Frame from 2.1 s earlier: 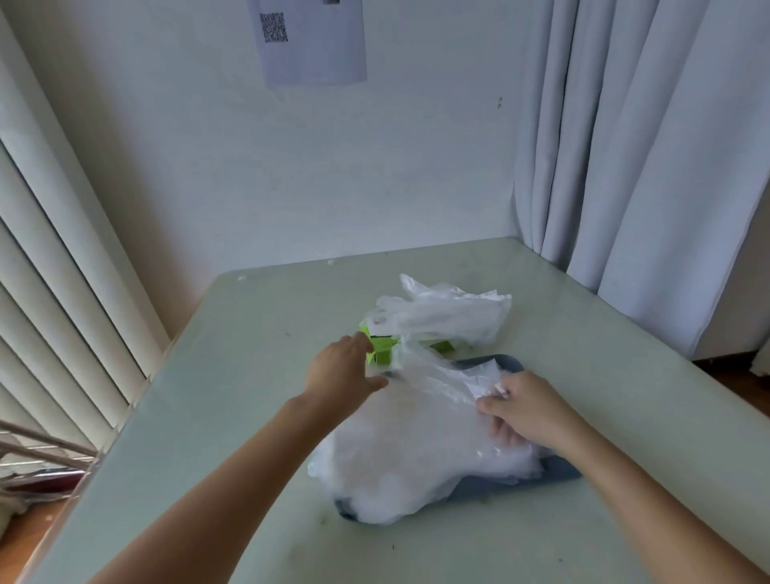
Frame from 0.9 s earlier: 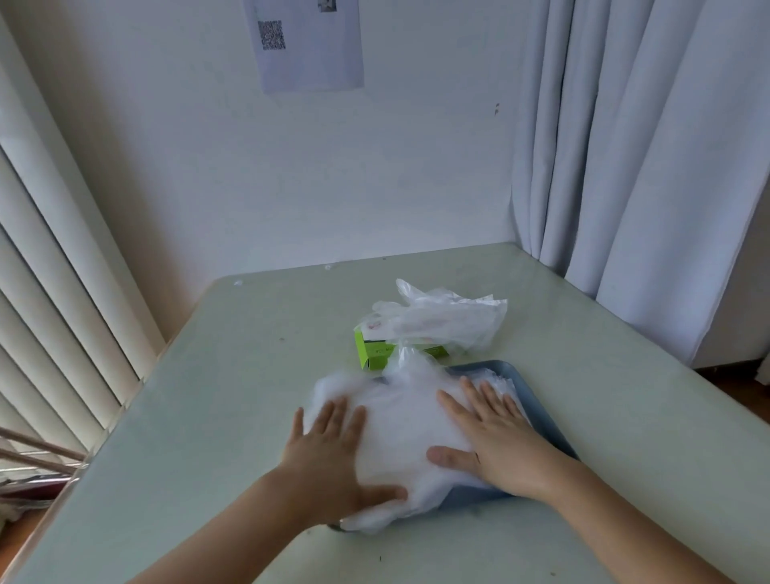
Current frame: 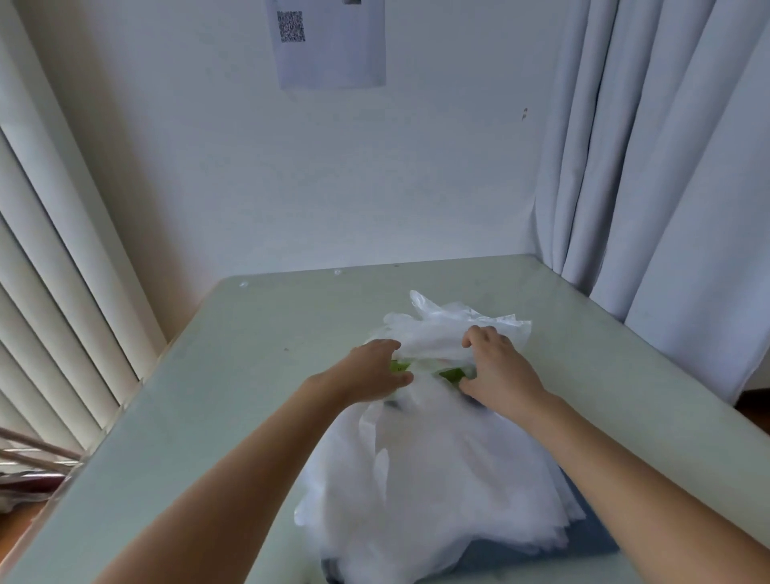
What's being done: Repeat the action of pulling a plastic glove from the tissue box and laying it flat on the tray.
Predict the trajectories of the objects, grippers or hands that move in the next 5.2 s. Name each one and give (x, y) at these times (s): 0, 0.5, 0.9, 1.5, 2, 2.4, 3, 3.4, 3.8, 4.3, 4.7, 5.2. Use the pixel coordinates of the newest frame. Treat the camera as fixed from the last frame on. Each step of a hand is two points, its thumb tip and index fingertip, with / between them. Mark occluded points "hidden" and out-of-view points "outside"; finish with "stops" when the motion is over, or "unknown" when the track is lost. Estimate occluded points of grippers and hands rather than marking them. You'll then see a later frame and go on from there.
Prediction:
clear plastic glove: (448, 335) (454, 331) (493, 275) (505, 293) (485, 394) (450, 471) (444, 453) (436, 465) (432, 473) (453, 467) (459, 474) (424, 481)
left hand: (412, 372)/(399, 340) (417, 328)/(400, 301) (460, 286)/(437, 278) (480, 295)/(466, 291) (449, 385)/(439, 394) (432, 421)/(428, 430) (400, 421)/(391, 425) (372, 454)/(378, 446) (375, 437)/(362, 435) (425, 511)/(439, 455) (414, 507)/(413, 484) (405, 471)/(401, 456)
right hand: (467, 375)/(466, 348) (476, 299)/(475, 306) (510, 228)/(503, 239) (522, 293)/(526, 258) (526, 344)/(528, 350) (483, 447)/(475, 451) (484, 423)/(488, 423) (473, 445)/(472, 416) (456, 434)/(462, 411) (449, 441)/(459, 400) (489, 406)/(468, 381) (451, 466)/(423, 425)

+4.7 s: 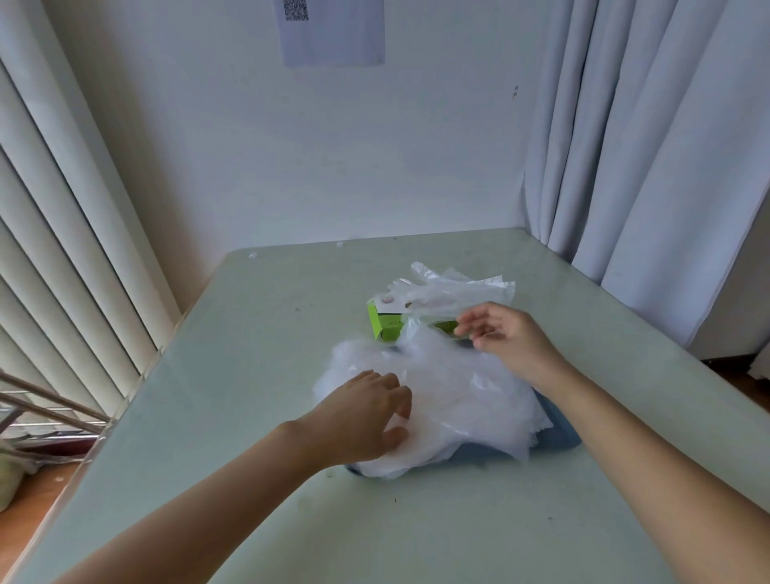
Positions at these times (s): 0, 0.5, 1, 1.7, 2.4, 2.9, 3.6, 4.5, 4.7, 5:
clear plastic glove: (451, 395) (423, 400) (411, 406) (418, 400) (418, 401) (425, 374) (444, 382) (445, 386) (440, 387) (444, 376)
left hand: (415, 419)/(414, 405) (407, 391)/(404, 382) (363, 429)/(394, 374) (419, 409)/(407, 389) (371, 424)/(389, 397) (435, 425)/(443, 395) (415, 429)/(424, 371) (406, 435)/(415, 408) (416, 417)/(393, 375) (418, 414)/(394, 372)
right hand: (477, 345)/(460, 323) (445, 390)/(422, 359) (463, 409)/(425, 390) (432, 389)/(427, 388) (432, 404)/(442, 401) (438, 398)/(437, 396) (437, 381)/(472, 358) (441, 376)/(469, 356) (445, 366)/(471, 349) (455, 349)/(451, 321)

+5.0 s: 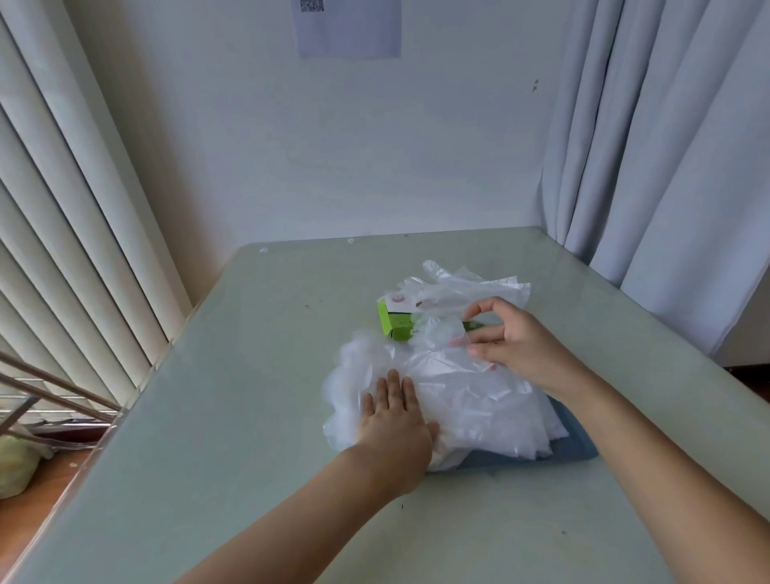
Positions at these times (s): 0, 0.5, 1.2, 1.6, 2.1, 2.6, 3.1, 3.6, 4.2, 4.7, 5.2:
clear plastic glove: hidden hidden (469, 296) (469, 296) (469, 296) (474, 301) (491, 272) (476, 282) (394, 222) (475, 216) (481, 277)
left hand: (428, 417)/(404, 373) (441, 407)/(430, 358) (439, 420)/(406, 355) (417, 442)/(377, 352) (401, 423)/(378, 357) (391, 269)/(380, 254) (512, 285)/(486, 268) (482, 262)/(483, 274) (380, 199)/(404, 192) (470, 176)/(493, 187) (438, 330)/(472, 352)
right hand: (467, 352)/(464, 322) (454, 349)/(450, 324) (439, 418)/(424, 363) (459, 440)/(444, 367) (512, 307)/(527, 310) (509, 279)/(507, 278) (498, 254)/(498, 259) (478, 277)/(483, 271) (515, 277)/(522, 271) (456, 238)/(489, 179) (505, 245)/(498, 233)

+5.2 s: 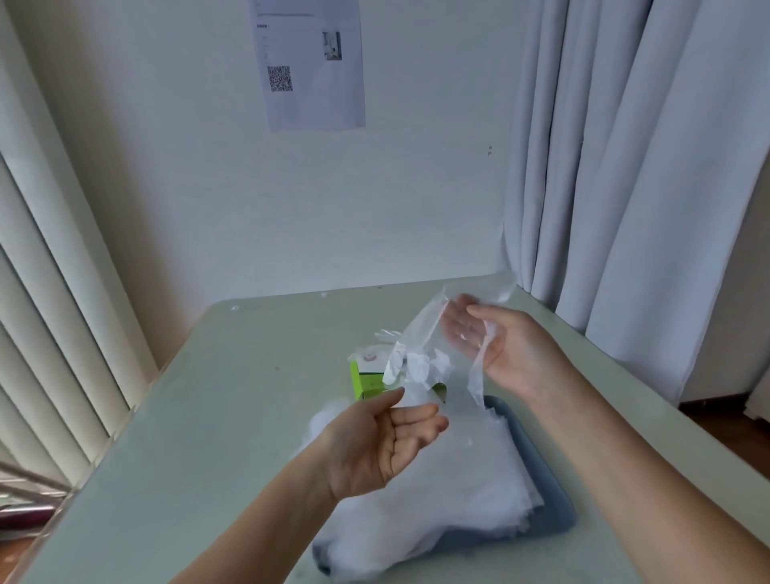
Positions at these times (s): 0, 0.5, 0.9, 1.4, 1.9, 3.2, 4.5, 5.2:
clear plastic glove: (443, 343) (423, 391) (445, 453) (420, 451) (426, 462) (424, 471) stops
clear plastic glove: hidden hidden hidden (443, 354) (443, 354) (443, 354) (440, 353) (431, 335)
left hand: (405, 397)/(437, 423) (357, 355)/(436, 379) (430, 450)/(459, 431) (395, 457)/(414, 413) (384, 415)/(386, 381) (377, 492)/(366, 449) (433, 490)/(391, 416) (414, 410)/(397, 383)
right hand: (464, 311)/(456, 300) (444, 369)/(442, 379) (495, 439)/(456, 424) (456, 422)/(460, 431) (465, 436)/(490, 434) (460, 497)/(428, 443) (475, 345)/(490, 344) (444, 284)/(445, 288)

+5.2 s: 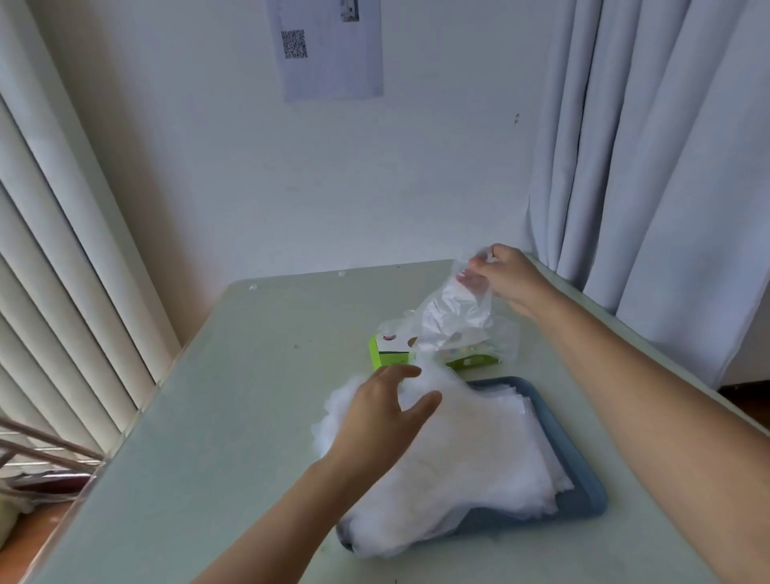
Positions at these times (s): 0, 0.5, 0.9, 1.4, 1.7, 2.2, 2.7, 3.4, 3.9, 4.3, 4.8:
clear plastic glove: (455, 313) (474, 277) (453, 406) (433, 444) (438, 439) (478, 438) (455, 445) stops
clear plastic glove: hidden (493, 335) (493, 335) (493, 335) (493, 335) (493, 335) (493, 335) (493, 335) (493, 335) (466, 325) (517, 320)
left hand: (438, 389)/(420, 361) (430, 284)/(439, 262) (462, 380)/(459, 392) (376, 415)/(374, 422) (381, 394)/(373, 401) (465, 436)/(456, 389) (437, 460)/(431, 415) (454, 450)/(456, 406) (453, 460)/(415, 391) (448, 448)/(411, 391) (479, 388)/(423, 318)
right hand: (469, 260)/(470, 264) (503, 222)/(490, 233) (485, 355)/(468, 304) (484, 377)/(488, 389) (498, 402)/(512, 418) (503, 409)/(522, 419) (453, 462)/(446, 405) (449, 476)/(462, 402) (485, 380)/(490, 328) (492, 347)/(485, 345) (504, 258)/(520, 279)

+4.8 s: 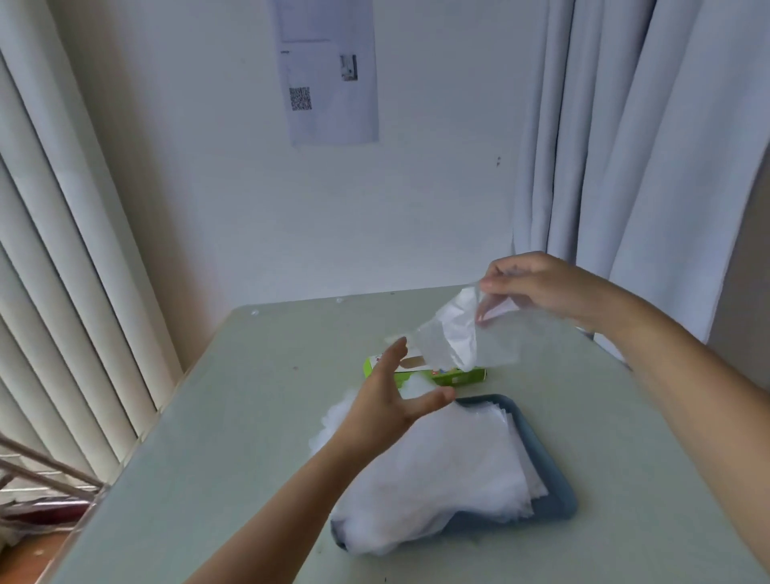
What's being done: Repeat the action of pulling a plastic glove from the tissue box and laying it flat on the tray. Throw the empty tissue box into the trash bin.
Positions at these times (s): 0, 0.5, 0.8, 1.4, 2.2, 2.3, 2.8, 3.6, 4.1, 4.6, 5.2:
clear plastic glove: (469, 331) (479, 425) (443, 434) (446, 446) (418, 447) stops
left hand: (458, 397)/(411, 338) (431, 351)/(432, 357) (412, 370)/(409, 386) (410, 405)/(389, 415) (455, 458)/(448, 413) (457, 446)/(447, 410) (391, 395)/(377, 376) (374, 396)/(373, 401) (465, 484)/(449, 429) (468, 510)/(449, 442) (409, 386)/(393, 355)
right hand: (478, 285)/(491, 303) (482, 307)/(499, 335) (470, 376)/(473, 391) (495, 426)/(505, 447) (439, 434)/(430, 405) (446, 435)/(444, 400) (443, 428)/(451, 412) (432, 360)/(424, 346) (475, 503)/(439, 436) (492, 488)/(448, 459) (540, 404)/(539, 396)

